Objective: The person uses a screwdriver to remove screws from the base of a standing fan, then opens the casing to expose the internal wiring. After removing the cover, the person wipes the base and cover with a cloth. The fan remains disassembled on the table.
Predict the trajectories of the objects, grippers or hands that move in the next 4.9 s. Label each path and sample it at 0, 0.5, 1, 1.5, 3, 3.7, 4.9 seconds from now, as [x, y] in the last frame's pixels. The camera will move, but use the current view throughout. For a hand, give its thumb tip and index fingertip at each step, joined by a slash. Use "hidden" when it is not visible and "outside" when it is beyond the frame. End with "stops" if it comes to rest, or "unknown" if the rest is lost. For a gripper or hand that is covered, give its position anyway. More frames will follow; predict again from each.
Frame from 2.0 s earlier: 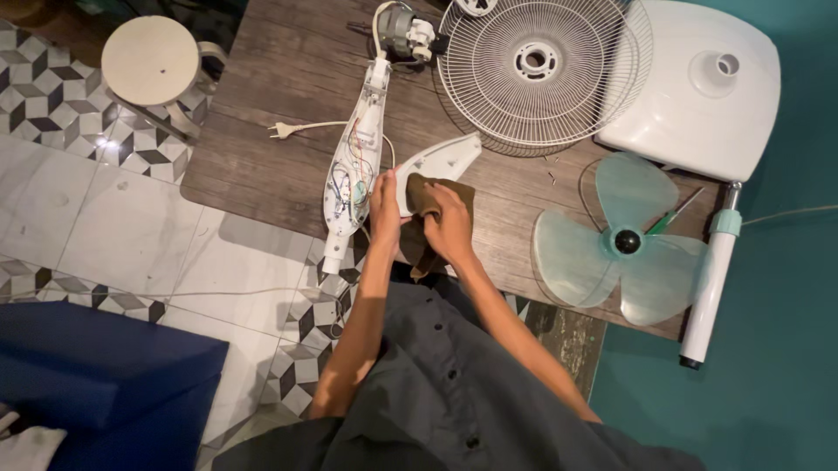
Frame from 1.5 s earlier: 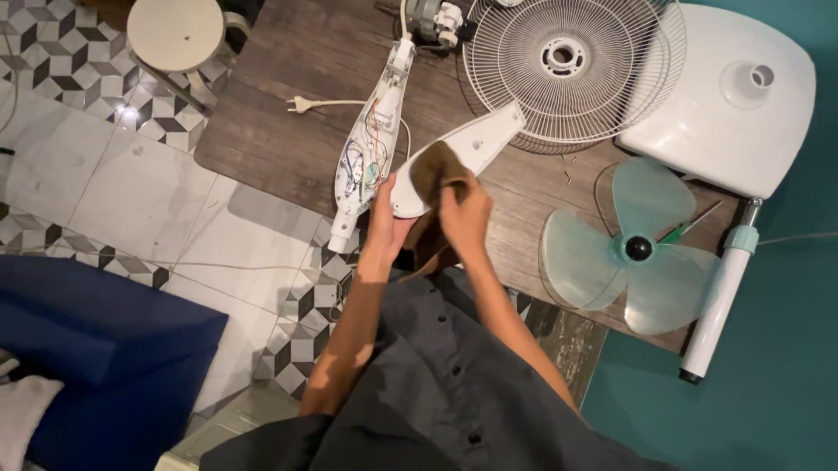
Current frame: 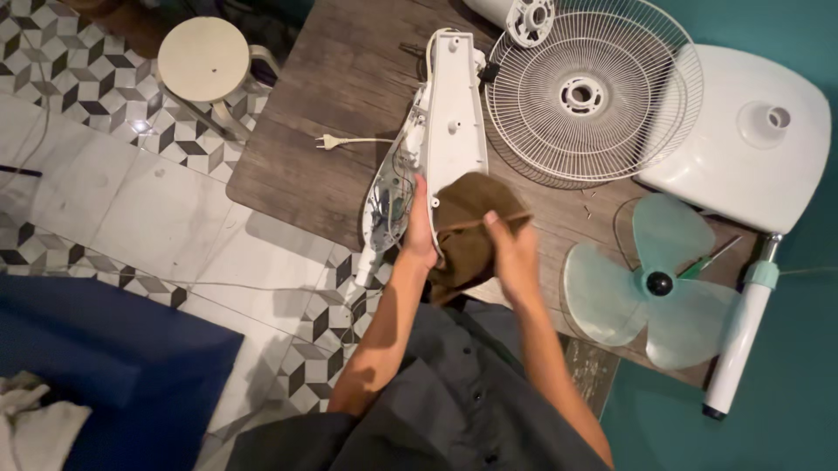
white plastic fan casing cover: [457, 137] [459, 122] [470, 124] [462, 114] [448, 103] [462, 58] [499, 52]
brown cloth: [471, 225] [470, 171] [493, 189] [455, 199] [448, 189] [482, 155] [521, 156]
left hand: [416, 176]/[462, 175] [423, 171]/[449, 162] [430, 156]/[466, 157] [424, 143]/[468, 150] [408, 131]/[462, 139] [427, 105]/[474, 103] [485, 99]/[534, 94]
right hand: [492, 214]/[495, 192] [462, 205]/[449, 152] [520, 167]/[537, 136] [468, 223]/[460, 178] [455, 223]/[450, 186] [480, 195]/[491, 149] [511, 205]/[531, 157]

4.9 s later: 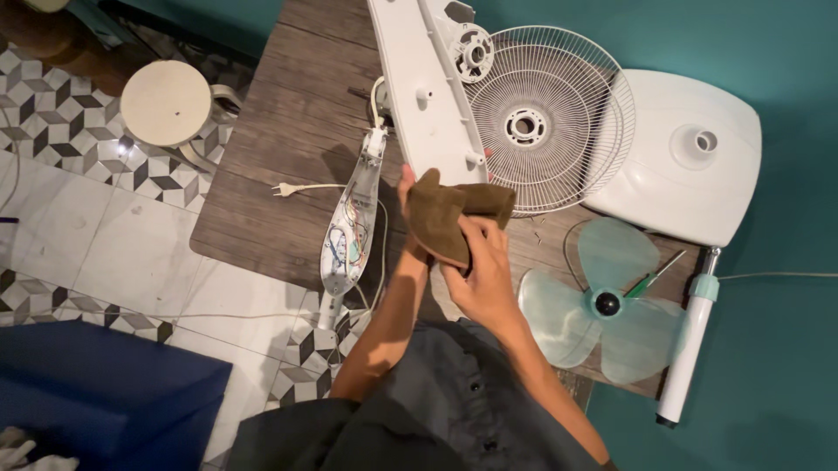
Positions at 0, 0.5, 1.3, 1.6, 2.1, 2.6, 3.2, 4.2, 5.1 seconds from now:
white plastic fan casing cover: [428, 111] [460, 107] [475, 113] [450, 109] [462, 113] [472, 115] [513, 131] [497, 131] [429, 100]
brown cloth: [452, 216] [482, 226] [480, 238] [527, 254] [520, 225] [506, 235] [506, 237] [504, 239] [537, 244]
left hand: [416, 159]/[469, 145] [418, 161]/[488, 147] [435, 168]/[470, 163] [419, 165]/[467, 139] [430, 171]/[467, 161] [435, 179]/[477, 149] [475, 209]/[489, 156] [465, 206]/[489, 165] [407, 178]/[436, 144]
right hand: [447, 262]/[459, 218] [517, 252]/[499, 212] [501, 254]/[498, 221] [559, 237]/[568, 210] [557, 225]/[541, 196] [502, 226]/[501, 207] [486, 225]/[497, 203] [496, 223]/[507, 207] [553, 242]/[558, 215]

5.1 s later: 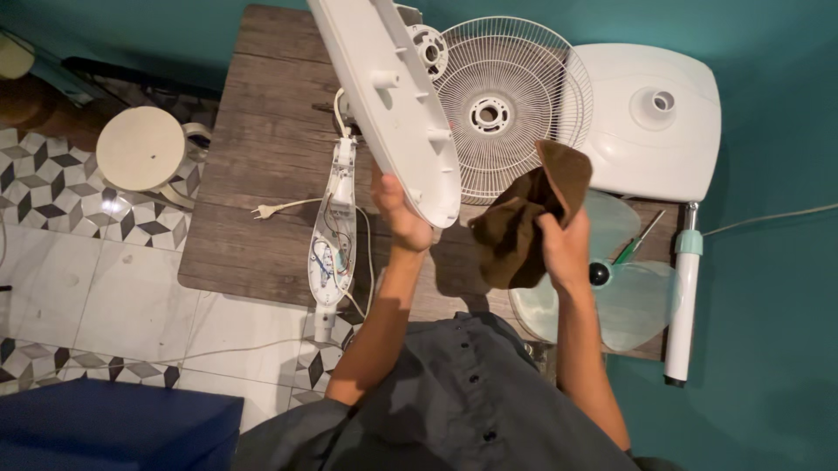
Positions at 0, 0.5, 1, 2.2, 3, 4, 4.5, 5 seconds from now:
white plastic fan casing cover: [394, 99] [443, 102] [458, 103] [447, 231] [430, 212] [442, 214] [464, 190] [452, 180]
brown cloth: [529, 222] [521, 222] [471, 193] [495, 305] [420, 277] [422, 274] [429, 259] [441, 242]
left hand: [388, 178]/[409, 141] [425, 174]/[439, 129] [442, 159]/[439, 117] [416, 227]/[460, 205] [401, 248]/[397, 239] [398, 246]/[396, 239] [412, 214]/[419, 210] [426, 187]/[436, 185]
right hand: [543, 217]/[543, 191] [549, 207]/[558, 166] [473, 228]/[461, 178] [489, 268]/[494, 286] [431, 237]/[434, 203] [448, 246]/[441, 217] [492, 202]/[481, 188] [488, 195]/[474, 187]

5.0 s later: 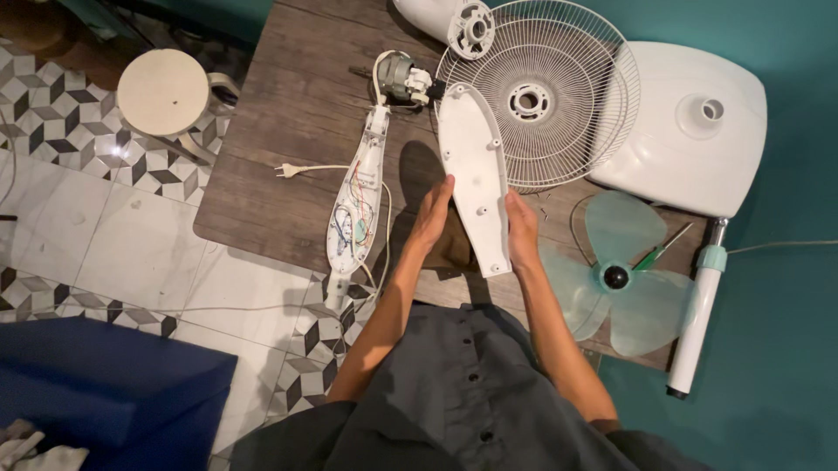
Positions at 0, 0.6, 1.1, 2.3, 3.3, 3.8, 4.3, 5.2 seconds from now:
white plastic fan casing cover: [475, 177] [471, 173] [456, 165] [451, 183] [458, 174] [456, 120] [448, 102] [435, 133]
brown cloth: [454, 238] [455, 245] [501, 224] [451, 128] [469, 126] [473, 177] [469, 186] [518, 209]
left hand: [448, 181]/[457, 179] [457, 182]/[458, 180] [438, 170]/[447, 167] [423, 155]/[454, 141] [434, 142]/[460, 127] [424, 128]/[454, 123] [414, 115]/[440, 101] [420, 129]/[437, 106]
right hand: [510, 198]/[496, 187] [474, 233]/[468, 230] [539, 211]/[515, 200] [448, 156]/[466, 108] [446, 163]/[472, 110] [482, 193]/[497, 155] [467, 221]/[474, 189] [560, 208]/[552, 165]

